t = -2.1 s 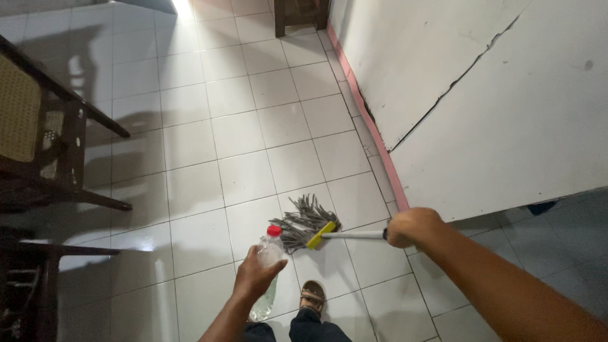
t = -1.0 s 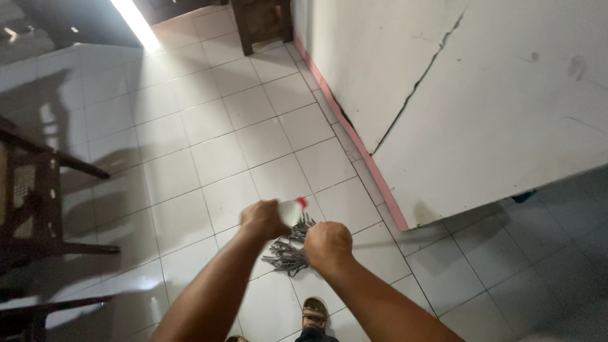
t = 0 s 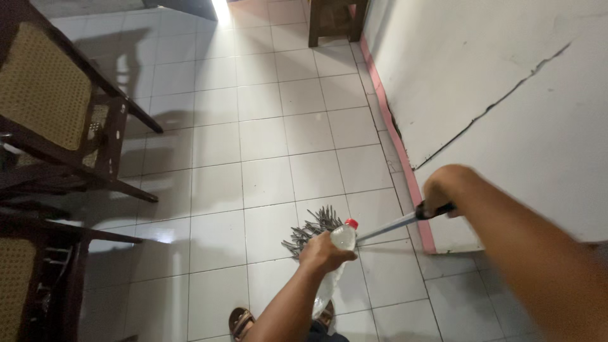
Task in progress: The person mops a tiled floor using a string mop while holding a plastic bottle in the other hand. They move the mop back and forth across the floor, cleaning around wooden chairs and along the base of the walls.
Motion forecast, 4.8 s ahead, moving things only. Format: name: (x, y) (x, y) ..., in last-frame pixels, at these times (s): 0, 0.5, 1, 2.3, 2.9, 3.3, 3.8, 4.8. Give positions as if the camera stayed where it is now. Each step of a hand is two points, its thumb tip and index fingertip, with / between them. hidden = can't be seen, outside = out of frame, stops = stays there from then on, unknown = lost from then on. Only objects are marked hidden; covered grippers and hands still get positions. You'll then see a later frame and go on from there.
string mop with yellow head and silver handle: (361, 238) (336, 215) (233, 237) (256, 201) (159, 235) (256, 204) (235, 201) (260, 199)
clear plastic bottle with red cap: (333, 264) (282, 268) (248, 322) (187, 284) (172, 293) (171, 290) (184, 290) (191, 290)
left hand: (355, 259)/(332, 246) (303, 249)/(275, 241) (262, 296)/(234, 296) (204, 266)/(189, 261) (192, 274)/(179, 264) (191, 273)/(179, 265) (204, 275)/(190, 267) (211, 274)/(195, 266)
right hand: (422, 211)/(437, 211) (399, 148)/(416, 142) (359, 231)/(362, 224) (349, 274)/(362, 279) (253, 284)/(266, 281) (341, 284)/(357, 288) (276, 283)/(285, 287) (304, 283)/(315, 296)

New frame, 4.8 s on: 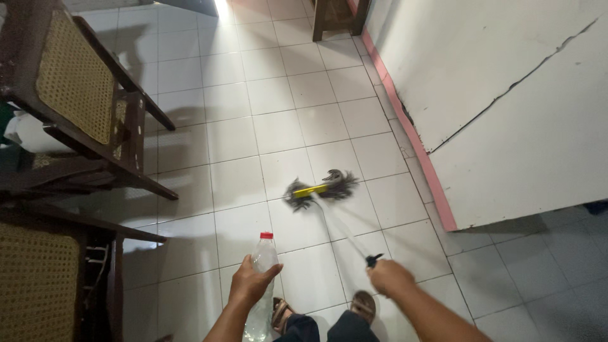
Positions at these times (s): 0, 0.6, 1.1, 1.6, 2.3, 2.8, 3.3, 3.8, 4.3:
string mop with yellow head and silver handle: (311, 191) (300, 218) (421, 197) (313, 233) (395, 188) (368, 187) (370, 193) (442, 187) (352, 180)
clear plastic bottle with red cap: (261, 285) (290, 288) (338, 289) (344, 296) (355, 283) (356, 288) (356, 295) (375, 284) (335, 270)
left hand: (282, 267)/(258, 261) (313, 271)/(287, 262) (360, 272)/(334, 267) (363, 274)/(334, 269) (377, 264)/(346, 259) (377, 268)/(347, 265) (378, 275)/(348, 271) (397, 269)/(368, 264) (359, 259)/(331, 248)
right hand: (367, 269)/(379, 282) (408, 285)/(419, 286) (466, 276)/(472, 293) (406, 290)/(414, 285) (483, 255)/(494, 263) (429, 249)/(437, 255) (468, 253)/(479, 258) (492, 258)/(494, 270) (430, 250)/(441, 258)

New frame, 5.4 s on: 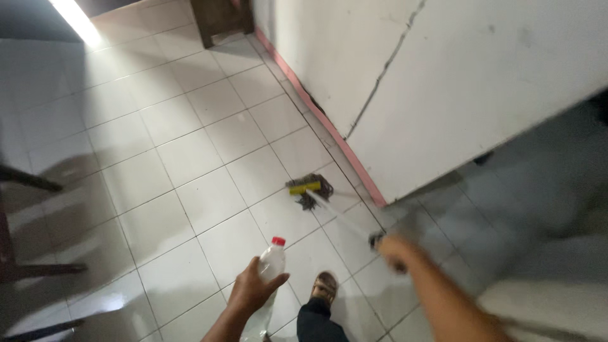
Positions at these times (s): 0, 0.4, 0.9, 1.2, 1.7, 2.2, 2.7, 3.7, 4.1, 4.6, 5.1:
string mop with yellow head and silver handle: (306, 188) (314, 175) (325, 155) (343, 168) (343, 153) (350, 174) (343, 162) (357, 197) (352, 191) (344, 209) (347, 207)
clear plastic bottle with red cap: (266, 288) (299, 268) (322, 248) (321, 249) (316, 247) (306, 263) (316, 258) (316, 281) (294, 309) (275, 326) (271, 313)
left hand: (288, 275)/(260, 261) (319, 249)/(286, 243) (343, 231)/(310, 226) (342, 233)/(309, 225) (338, 232)/(307, 224) (328, 248)/(300, 243) (341, 245)/(312, 237) (342, 269)/(313, 258) (321, 296)/(292, 282) (301, 314)/(276, 300) (297, 296)/(271, 289)
right hand: (378, 235)/(386, 248) (409, 242)/(420, 249) (406, 231)/(408, 226) (438, 267)/(441, 264) (407, 239)/(410, 235) (437, 281)/(441, 283) (413, 252)/(417, 250) (449, 314)/(454, 310) (412, 272)/(420, 250) (379, 314)/(385, 288) (388, 188)/(396, 192)

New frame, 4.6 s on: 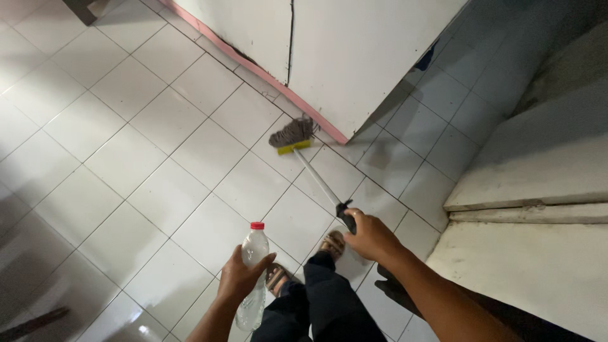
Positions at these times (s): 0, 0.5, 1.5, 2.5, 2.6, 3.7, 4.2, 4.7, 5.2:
string mop with yellow head and silver handle: (294, 147) (293, 144) (310, 119) (260, 158) (246, 176) (232, 157) (259, 144) (210, 201) (275, 183)
clear plastic bottle with red cap: (253, 275) (246, 264) (274, 247) (260, 241) (257, 247) (238, 241) (231, 252) (222, 268) (236, 276)
left hand: (274, 256)/(250, 251) (265, 242)/(242, 243) (288, 221)/(266, 232) (276, 218)/(251, 223) (273, 222)/(247, 225) (254, 218)/(230, 220) (247, 228)/(222, 232) (240, 244)/(207, 242) (255, 256)/(220, 251)
right hand: (346, 236)/(349, 212) (328, 113)/(339, 116) (333, 81)/(341, 84) (349, 188)/(356, 187) (351, 193)/(357, 188) (338, 190)/(330, 182) (340, 200)/(346, 191) (327, 236)/(329, 223) (352, 241)/(357, 235)

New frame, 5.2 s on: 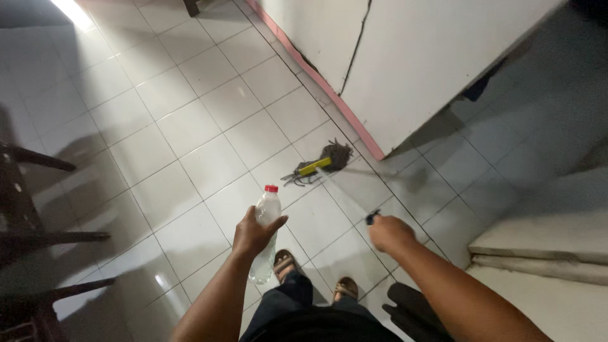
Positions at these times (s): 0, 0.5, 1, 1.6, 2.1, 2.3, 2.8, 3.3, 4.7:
string mop with yellow head and silver handle: (315, 166) (303, 204) (314, 201) (256, 232) (299, 188) (252, 215) (281, 210) (283, 197) (303, 204)
clear plastic bottle with red cap: (265, 234) (283, 255) (264, 276) (232, 283) (226, 294) (227, 291) (231, 289) (240, 281) (309, 227)
left hand: (286, 219)/(256, 210) (306, 240)/(275, 230) (287, 263)/(254, 253) (254, 270)/(220, 254) (249, 275)/(222, 266) (250, 270)/(219, 261) (254, 268)/(222, 260) (263, 263)/(235, 255) (315, 244)/(300, 215)
right hand: (374, 234)/(380, 232) (395, 251)/(397, 241) (389, 255)/(396, 258) (357, 269)/(359, 259) (363, 254)/(371, 250) (340, 277)/(345, 269) (389, 251)/(394, 244) (383, 230)/(388, 226) (372, 275)/(377, 270)

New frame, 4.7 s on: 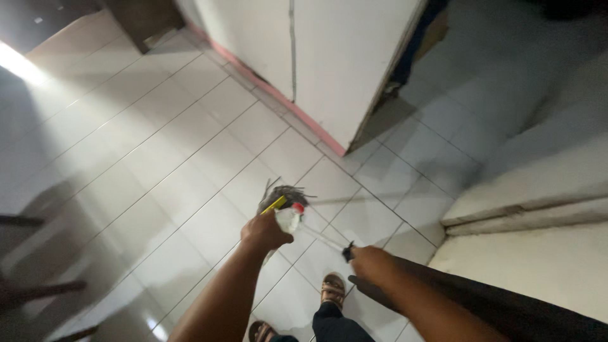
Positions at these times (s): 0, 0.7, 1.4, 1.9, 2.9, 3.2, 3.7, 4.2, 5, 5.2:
string mop with yellow head and silver handle: (275, 205) (378, 231) (402, 245) (404, 242) (407, 215) (389, 207) (380, 215) (390, 226) (346, 186) (392, 208)
clear plastic bottle with red cap: (282, 226) (357, 200) (401, 201) (396, 197) (382, 187) (372, 191) (372, 194) (388, 203) (347, 208) (348, 211)
left hand: (289, 241)/(272, 216) (374, 222)/(365, 200) (410, 220)/(408, 201) (404, 221)/(397, 198) (385, 205)/(376, 181) (373, 209)/(365, 186) (372, 212)/(366, 188) (388, 224)/(380, 197) (352, 226)/(341, 200) (353, 229)/(341, 204)
right hand: (351, 262)/(356, 257) (458, 262)/(462, 265) (418, 275)/(419, 278) (412, 271)/(414, 270) (578, 197)/(602, 206) (439, 295)/(443, 303) (364, 254)/(367, 255) (440, 312)/(448, 319) (380, 274)/(390, 283) (433, 303)/(441, 308)

